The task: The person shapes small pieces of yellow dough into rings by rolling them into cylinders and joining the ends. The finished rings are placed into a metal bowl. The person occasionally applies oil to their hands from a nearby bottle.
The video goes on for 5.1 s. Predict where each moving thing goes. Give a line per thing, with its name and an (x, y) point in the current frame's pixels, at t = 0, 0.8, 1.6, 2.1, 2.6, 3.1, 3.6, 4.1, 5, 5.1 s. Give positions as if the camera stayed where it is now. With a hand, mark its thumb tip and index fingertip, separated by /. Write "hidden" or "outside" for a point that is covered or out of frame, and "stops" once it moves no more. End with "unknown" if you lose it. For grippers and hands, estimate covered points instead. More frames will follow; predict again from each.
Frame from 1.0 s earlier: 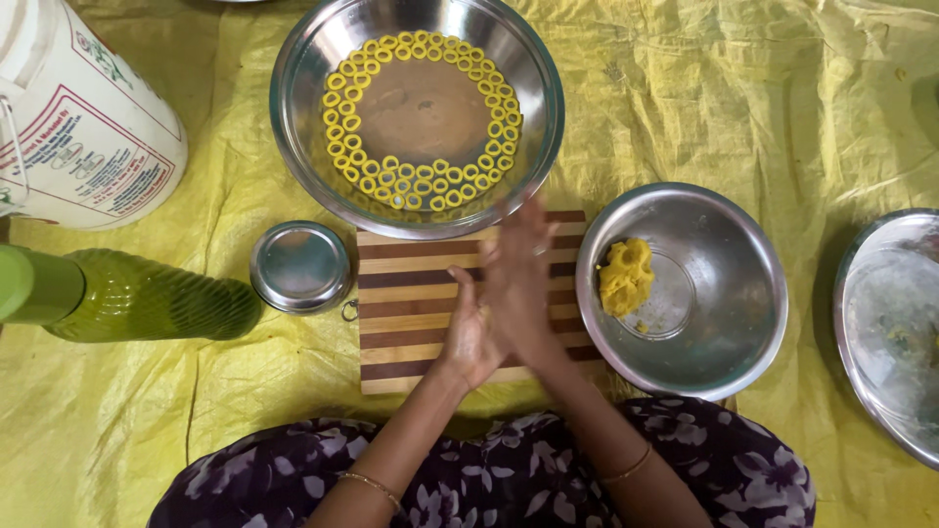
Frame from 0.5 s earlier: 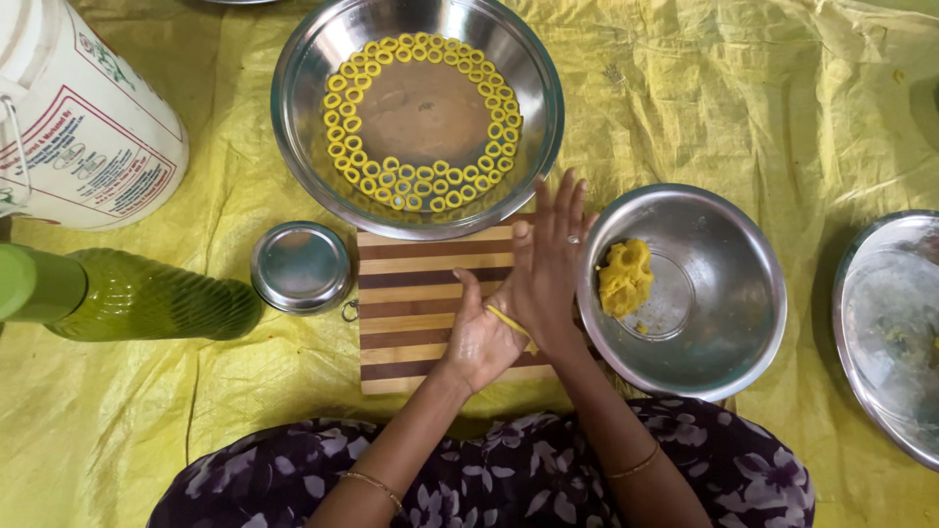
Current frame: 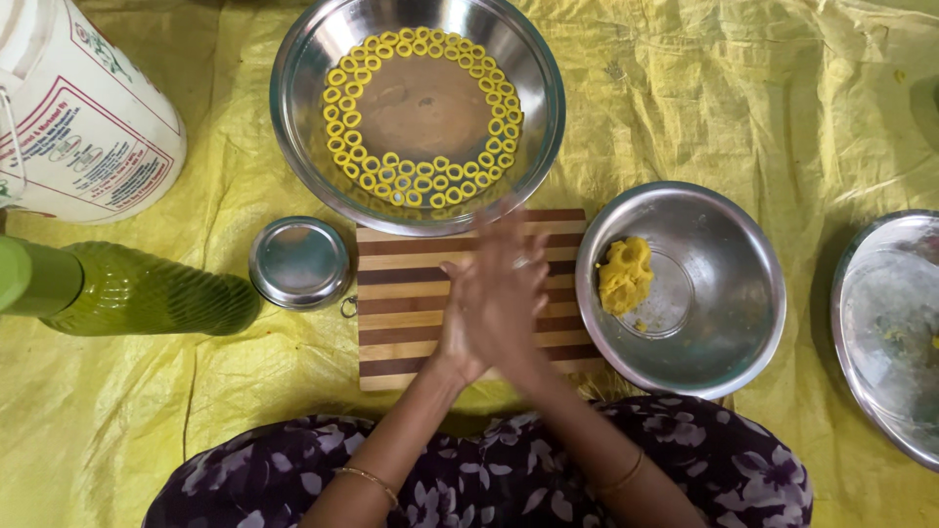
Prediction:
small yellow dough piece: (495, 299) (472, 260) (498, 243) (492, 251) (492, 249) (499, 253) (487, 246) (484, 247) (491, 265) (492, 265)
thin yellow dough scrap: hidden hidden hidden hidden hidden (527, 258) (552, 245) (605, 306) hidden hidden
left hand: (445, 267)/(512, 247) (445, 230)/(473, 214) (484, 268)/(491, 264) (484, 259)/(486, 247) (489, 261)/(489, 246) (486, 266)/(493, 257) (482, 258)/(481, 250) (474, 250)/(480, 247) (483, 255)/(493, 252) (486, 255)/(493, 257)
right hand: (483, 244)/(512, 206) (498, 265)/(490, 252) (522, 240)/(512, 229) (511, 263)/(508, 245) (510, 264)/(513, 243) (513, 264)/(514, 242) (547, 250)/(535, 239) (602, 244)/(589, 244) (517, 263)/(496, 244) (516, 264)/(497, 244)

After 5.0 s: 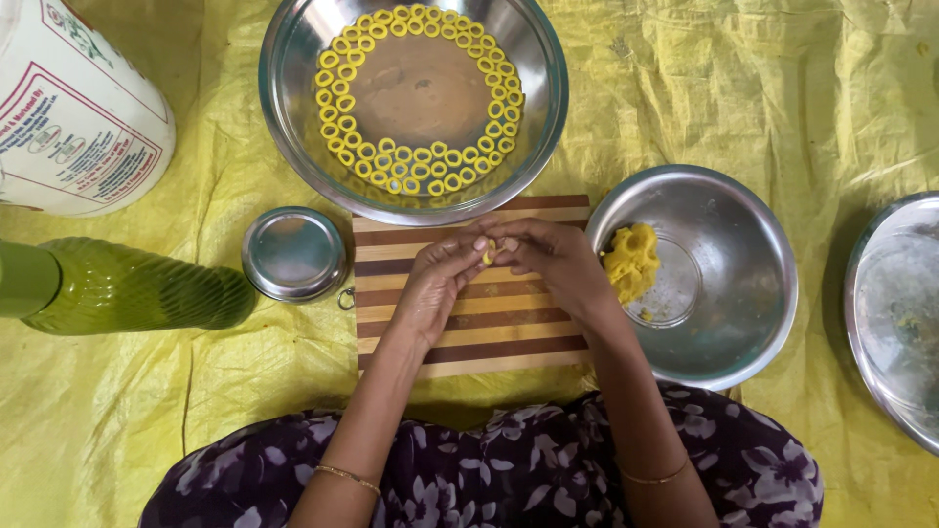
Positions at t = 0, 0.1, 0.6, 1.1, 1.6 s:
small yellow dough piece: (489, 252) (490, 253) (482, 250) (478, 235) (457, 139)
left hand: (480, 242)/(491, 238) (483, 242)/(491, 244) (472, 234)/(490, 234) (480, 243)/(477, 242) (454, 149)/(453, 144)
right hand: (515, 250)/(494, 231) (514, 251)/(494, 231) (526, 254)/(512, 242) (493, 304)/(508, 241) (491, 315)/(507, 243)

